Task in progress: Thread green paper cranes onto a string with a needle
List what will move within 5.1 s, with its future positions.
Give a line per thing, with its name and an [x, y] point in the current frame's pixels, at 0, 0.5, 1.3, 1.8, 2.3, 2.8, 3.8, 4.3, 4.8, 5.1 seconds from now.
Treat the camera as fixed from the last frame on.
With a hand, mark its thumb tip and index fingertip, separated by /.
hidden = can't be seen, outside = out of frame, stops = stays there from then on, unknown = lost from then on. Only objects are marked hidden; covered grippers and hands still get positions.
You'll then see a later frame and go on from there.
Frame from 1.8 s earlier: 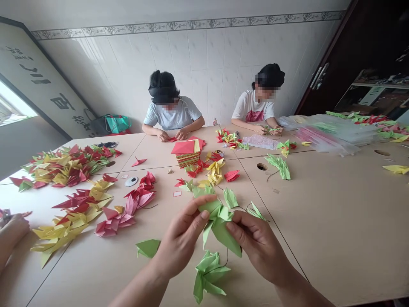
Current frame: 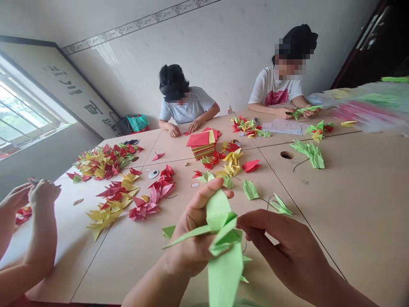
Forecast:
green paper crane: [222, 232] [236, 242] [232, 242] [233, 236] [228, 221] [227, 214] [230, 227] [232, 237] [227, 236] [215, 232]
needle with dark string: [238, 223] hidden hidden hidden hidden hidden [229, 222] [231, 228] [272, 196] [309, 202]
left hand: [230, 243]/[218, 181] [247, 262]/[235, 196] [247, 269]/[235, 197] [251, 258]/[239, 197] [236, 225]/[229, 190] [229, 216]/[227, 189] [240, 228]/[239, 198] [242, 241]/[245, 209] [235, 241]/[236, 210] [221, 231]/[223, 206]
right hand: [247, 228]/[236, 230] [246, 230]/[242, 237] [248, 228]/[242, 240] [250, 234]/[236, 233] [250, 231]/[246, 204] [238, 252]/[242, 200] [237, 220]/[237, 231] [240, 227]/[235, 237] [273, 191]/[274, 194] [310, 198]/[311, 196]

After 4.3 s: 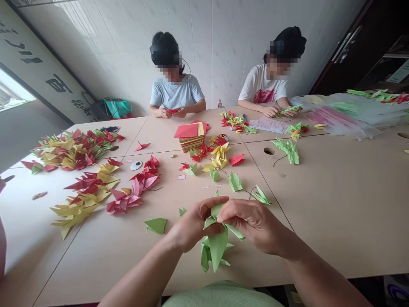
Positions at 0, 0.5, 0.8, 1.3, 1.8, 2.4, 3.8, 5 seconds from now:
green paper crane: [217, 227] [213, 226] [201, 224] [205, 225] [210, 227] [208, 235] hidden hidden
green paper crane: [235, 182] [235, 182] [235, 182] [235, 182] [235, 182] [235, 182] [221, 197] [216, 207]
needle with dark string: [218, 219] [258, 188] [287, 193] [310, 188] [326, 181] [253, 194] hidden hidden
left hand: [227, 230]/[230, 201] [220, 230]/[222, 201] [207, 222]/[209, 198] [208, 225]/[213, 205] [215, 234]/[217, 213] [235, 184]/[229, 179] [206, 217]/[206, 225] [201, 233]/[205, 214]
right hand: [226, 218]/[221, 227] [259, 183]/[259, 185] [289, 190]/[289, 188] [312, 195]/[307, 187] [323, 189]/[323, 184] [250, 201]/[246, 203] [223, 192]/[221, 200] [216, 194]/[220, 204]

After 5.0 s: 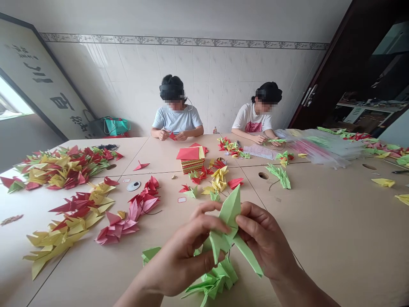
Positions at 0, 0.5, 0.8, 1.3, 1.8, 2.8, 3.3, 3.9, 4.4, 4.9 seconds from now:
green paper crane: [229, 230] [191, 202] [183, 210] [187, 210] [190, 214] [223, 232] [223, 225] [219, 224] stops
needle with dark string: hidden [230, 203] [211, 218] [211, 225] [212, 227] hidden hidden hidden hidden [224, 223]
left hand: [223, 256]/[230, 234] [183, 226]/[190, 179] [165, 230]/[175, 186] [171, 229]/[182, 188] [177, 235]/[194, 187] [228, 264]/[224, 208] [227, 249]/[227, 210] [211, 236]/[228, 218] [215, 235]/[229, 217] [216, 234]/[227, 221]
right hand: [236, 215]/[238, 225] [239, 219]/[236, 212] [224, 231]/[221, 233] [226, 236]/[223, 243] [228, 237]/[223, 246] [229, 229]/[227, 245] [229, 245]/[229, 207] [231, 253]/[222, 210] [233, 228]/[226, 219] [238, 227]/[232, 229]

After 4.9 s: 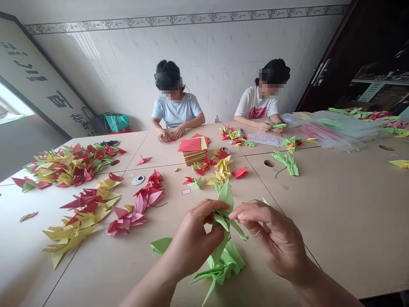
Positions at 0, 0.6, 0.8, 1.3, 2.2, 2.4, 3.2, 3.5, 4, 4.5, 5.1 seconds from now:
green paper crane: [224, 217] [217, 213] [220, 220] [229, 281] [234, 245] [234, 245] hidden hidden hidden hidden hidden
green paper crane: [208, 238] [208, 238] [208, 238] [208, 238] [219, 254] [215, 244] [203, 213] [200, 206] [223, 218] [215, 231] [201, 234]
green paper crane: [196, 182] [196, 182] [196, 182] [196, 182] [196, 182] [196, 182] [201, 182] [202, 182] [227, 189] [222, 200] [208, 206]
strung bunch of green cranes: [224, 264] [230, 237] [229, 225] [245, 272] [243, 261] stops
needle with dark string: [229, 217] [302, 186] [327, 192] [348, 191] [275, 207] [275, 207] [271, 207] [271, 207] [270, 207] [261, 199] [235, 214]
left hand: [221, 226]/[232, 213] [215, 218]/[224, 207] [216, 226]/[227, 216] [236, 281]/[245, 264] [206, 246]/[214, 235] [202, 240]/[208, 231] unknown
right hand: [244, 220]/[238, 222] [296, 194]/[296, 191] [316, 202]/[316, 198] [335, 199]/[335, 196] [269, 214]/[269, 213] [269, 214]/[269, 214] [267, 211]/[265, 215] [267, 212]/[265, 215] [265, 211]/[263, 216] [265, 212]/[260, 207] [238, 224]/[234, 230]

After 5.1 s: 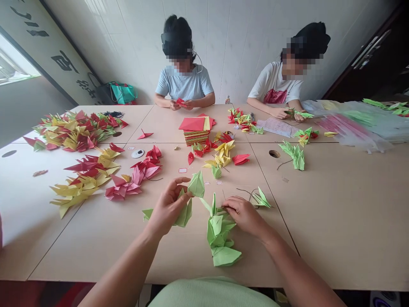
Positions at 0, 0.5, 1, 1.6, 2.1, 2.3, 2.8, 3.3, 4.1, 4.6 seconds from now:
green paper crane: [183, 211] [194, 210] [194, 236] [191, 231] [175, 240] stops
green paper crane: [196, 186] [206, 166] [210, 182] [198, 175] [203, 193] [206, 200] [213, 204] [213, 206] [173, 184] [174, 192]
strung bunch of green cranes: [221, 236] [231, 218] [248, 229] [235, 225] [190, 216] stops
needle with dark string: [224, 197] hidden hidden [272, 176] [246, 173] [237, 174] [234, 172] [232, 171] [198, 199] [200, 204]
left hand: [194, 190]/[190, 180] [198, 176]/[202, 175] [203, 199]/[201, 196] [190, 189]/[190, 189] [190, 190]/[196, 201] [194, 200]/[201, 207] [201, 213]/[202, 202] [205, 215]/[220, 214] [179, 185]/[192, 154] [176, 199]/[195, 165]
right hand: [225, 207]/[220, 211] [243, 196]/[240, 200] [258, 198]/[259, 206] [250, 198]/[247, 200] [231, 199]/[220, 197] [222, 198]/[219, 209] [225, 191]/[227, 207] [222, 194]/[226, 209] [209, 214]/[197, 207] [214, 218]/[202, 218]

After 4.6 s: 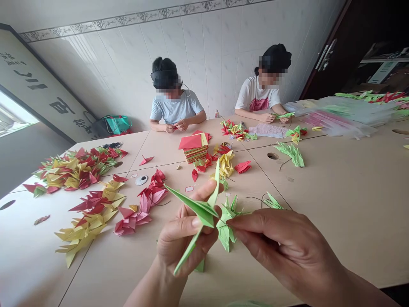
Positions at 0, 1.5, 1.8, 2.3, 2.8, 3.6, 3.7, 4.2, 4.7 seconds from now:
green paper crane: [203, 213] [226, 232] [227, 231] [229, 222] [229, 215] [223, 208] [223, 208] [228, 207] [228, 214]
needle with dark string: [222, 221] hidden hidden hidden hidden [225, 213] [225, 213] [227, 213] [232, 215]
left hand: [202, 220]/[211, 184] [226, 246]/[237, 204] [231, 243]/[239, 206] [236, 236]/[240, 200] [234, 219]/[237, 196] [234, 211]/[231, 189] [234, 212]/[232, 190] [227, 220]/[239, 194] [231, 226]/[241, 200]
right hand: [238, 233]/[227, 235] [246, 243]/[238, 249] [248, 232]/[244, 242] [242, 224]/[249, 224] [240, 215]/[244, 220] [233, 216]/[224, 218] [234, 219]/[224, 221] [236, 217]/[228, 222] [240, 217]/[236, 227]

